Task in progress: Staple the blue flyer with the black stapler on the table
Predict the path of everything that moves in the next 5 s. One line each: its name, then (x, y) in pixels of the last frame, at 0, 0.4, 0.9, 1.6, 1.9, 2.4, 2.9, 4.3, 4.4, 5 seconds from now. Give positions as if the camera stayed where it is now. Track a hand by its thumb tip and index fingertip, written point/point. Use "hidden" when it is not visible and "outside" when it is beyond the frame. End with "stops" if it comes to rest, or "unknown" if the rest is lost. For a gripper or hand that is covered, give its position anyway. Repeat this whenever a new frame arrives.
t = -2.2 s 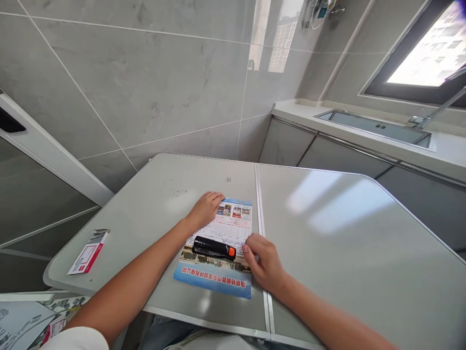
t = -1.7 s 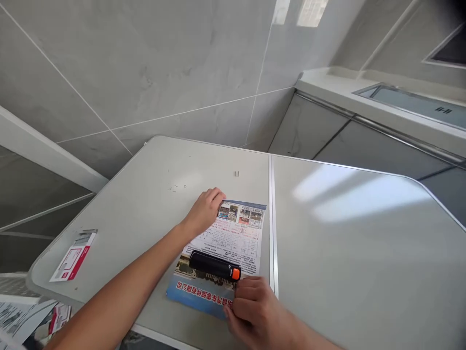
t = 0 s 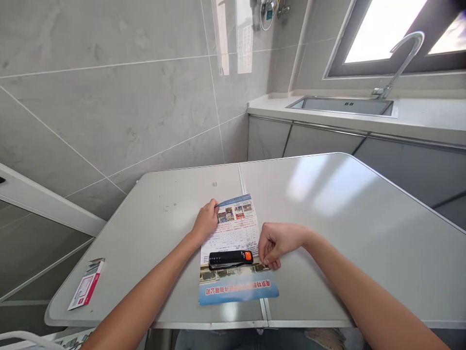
blue printed flyer: (236, 247) (251, 243) stops
black stapler with orange button: (231, 259) (246, 253) (246, 251) (252, 234) (252, 236) (254, 235) (254, 236) (264, 238) (264, 237) (259, 238)
short strip of staples: hidden hidden hidden hidden hidden hidden hidden hidden (233, 214) (218, 204)
left hand: (218, 206)/(220, 210) (234, 203)/(236, 199) (229, 221)/(236, 220) (228, 219)/(236, 214) (231, 229)/(238, 228) (240, 242)/(241, 233) (240, 243)/(239, 235) (230, 214)/(242, 216) (232, 217)/(241, 215) (220, 206)/(225, 209)
right hand: (266, 268)/(265, 267) (282, 256)/(283, 258) (252, 262)/(249, 246) (259, 240)/(253, 231) (260, 241)/(253, 232) (264, 237)/(259, 224) (273, 232)/(281, 241) (265, 252)/(259, 250) (265, 254)/(258, 255) (272, 236)/(258, 228)

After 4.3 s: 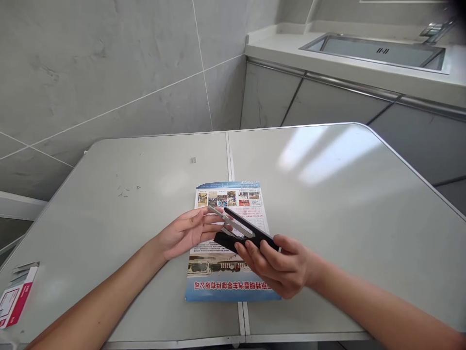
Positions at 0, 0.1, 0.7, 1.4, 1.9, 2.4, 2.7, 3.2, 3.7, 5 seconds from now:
black stapler with orange button: (249, 239) (249, 237) (242, 244) (241, 239) stops
short strip of staples: hidden (210, 208) (188, 195) (219, 230) (218, 229) (260, 176) (275, 173) stops
left hand: (206, 210)/(222, 210) (208, 214)/(222, 209) (192, 198)/(200, 202) (217, 233)/(220, 232) (219, 234)/(221, 232) (196, 202)/(199, 204) (189, 191)/(190, 190) (191, 170)/(198, 164) (182, 197)/(179, 199) (207, 227)/(219, 223)
right hand: (249, 262)/(240, 262) (247, 264)/(239, 267) (259, 242)/(242, 238) (241, 254)/(232, 230) (237, 262)/(220, 235) (271, 194)/(262, 181) (283, 182)/(276, 176) (281, 183)/(274, 180) (279, 183)/(272, 175) (241, 249)/(233, 233)

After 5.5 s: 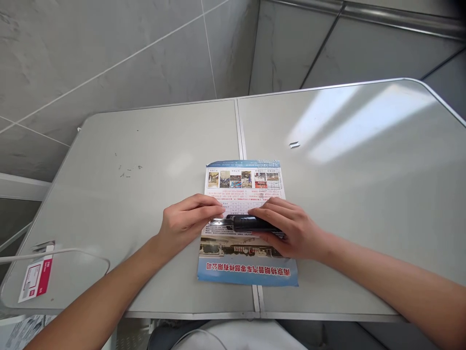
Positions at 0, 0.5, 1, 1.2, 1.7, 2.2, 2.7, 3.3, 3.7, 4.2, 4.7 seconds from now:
blue printed flyer: (245, 220) (245, 220) (245, 220) (245, 220) (245, 220) (245, 220) (245, 220) (245, 220) (245, 220) (239, 214) (229, 213)
black stapler with orange button: (254, 223) (257, 223) (257, 222) (258, 223) (258, 223) (259, 223) (264, 222) (264, 247) (265, 244) (305, 162) (292, 176)
left hand: (217, 214)/(227, 213) (220, 213)/(227, 213) (225, 225)/(227, 220) (224, 225)/(229, 223) (224, 225)/(230, 223) (224, 225)/(231, 222) (222, 224)/(230, 225) (232, 239)/(231, 239) (232, 232)/(233, 230) (224, 218)/(229, 201) (225, 219)/(234, 199)
right hand: (257, 230)/(249, 216) (258, 231)/(251, 217) (259, 232)/(251, 218) (260, 231)/(251, 218) (260, 231)/(251, 218) (260, 231)/(251, 218) (270, 231)/(262, 216) (277, 256)/(256, 244) (275, 252)/(257, 236) (306, 165)/(306, 155) (293, 180)/(288, 172)

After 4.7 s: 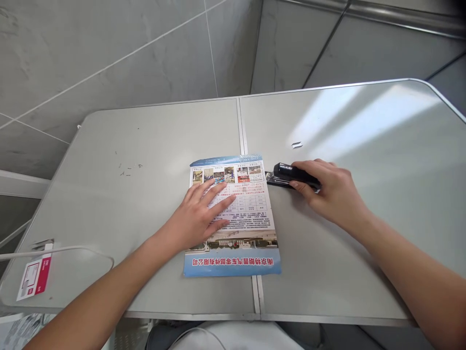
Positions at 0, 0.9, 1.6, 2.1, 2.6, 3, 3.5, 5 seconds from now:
blue printed flyer: (230, 214) (226, 227) (220, 238) (222, 240) (234, 235) stops
black stapler with orange button: (294, 177) (287, 199) (284, 211) (280, 206) (279, 203) (276, 203) (272, 204) (304, 172)
left hand: (226, 219)/(235, 199) (229, 231)/(241, 210) (238, 243)/(264, 223) (226, 229)/(253, 218) (234, 237)/(256, 216) (236, 238)/(258, 215) (237, 239)/(257, 216) (236, 226)/(247, 203)
right hand: (295, 181)/(290, 173) (287, 206)/(280, 198) (284, 220)/(269, 209) (276, 212)/(266, 206) (277, 210)/(261, 197) (275, 208)/(255, 195) (274, 209)/(252, 197) (305, 182)/(308, 182)

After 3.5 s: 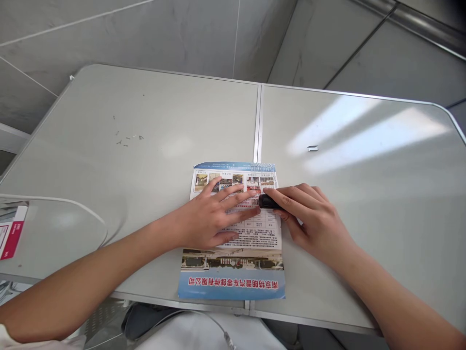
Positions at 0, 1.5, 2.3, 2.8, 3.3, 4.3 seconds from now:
blue printed flyer: (234, 228) (236, 232) (302, 229) (308, 230) (309, 234) (306, 228)
black stapler with orange button: (284, 202) (326, 174) (319, 236) (330, 239) (332, 240) (326, 223)
left hand: (237, 233)/(263, 212) (238, 220)/(255, 198) (220, 183)/(222, 174) (224, 183)/(227, 179) (235, 162)/(234, 169) (235, 114)/(236, 115)
right hand: (282, 208)/(263, 192) (323, 185)/(326, 186) (320, 255)/(316, 237) (354, 214)/(387, 213) (383, 296)/(357, 237) (349, 243)/(330, 224)

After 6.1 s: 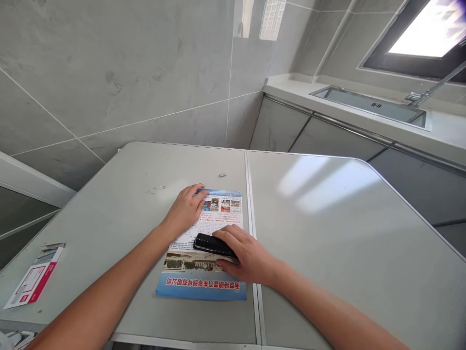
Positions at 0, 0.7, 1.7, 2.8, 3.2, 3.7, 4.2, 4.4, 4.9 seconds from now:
blue printed flyer: (208, 242) (209, 247) (208, 245) (225, 253) (257, 244) (259, 244) (251, 237) (252, 238) (254, 235)
black stapler with orange button: (217, 247) (218, 248) (215, 249) (234, 252) (266, 244) (267, 242) (252, 229) stops
left hand: (202, 199)/(209, 194) (200, 197)/(207, 193) (196, 197)/(201, 199) (212, 199)/(215, 200) (242, 195)/(244, 196) (243, 198)/(248, 199) (226, 212)/(235, 202) (226, 213)/(236, 203) (235, 229)/(239, 219)
right hand: (220, 264)/(210, 239) (235, 233)/(232, 235) (235, 265)/(233, 250) (251, 267)/(252, 255) (282, 259)/(285, 250) (276, 247)/(271, 241) (260, 235)/(253, 228) (261, 235)/(255, 228) (268, 233)/(270, 230)

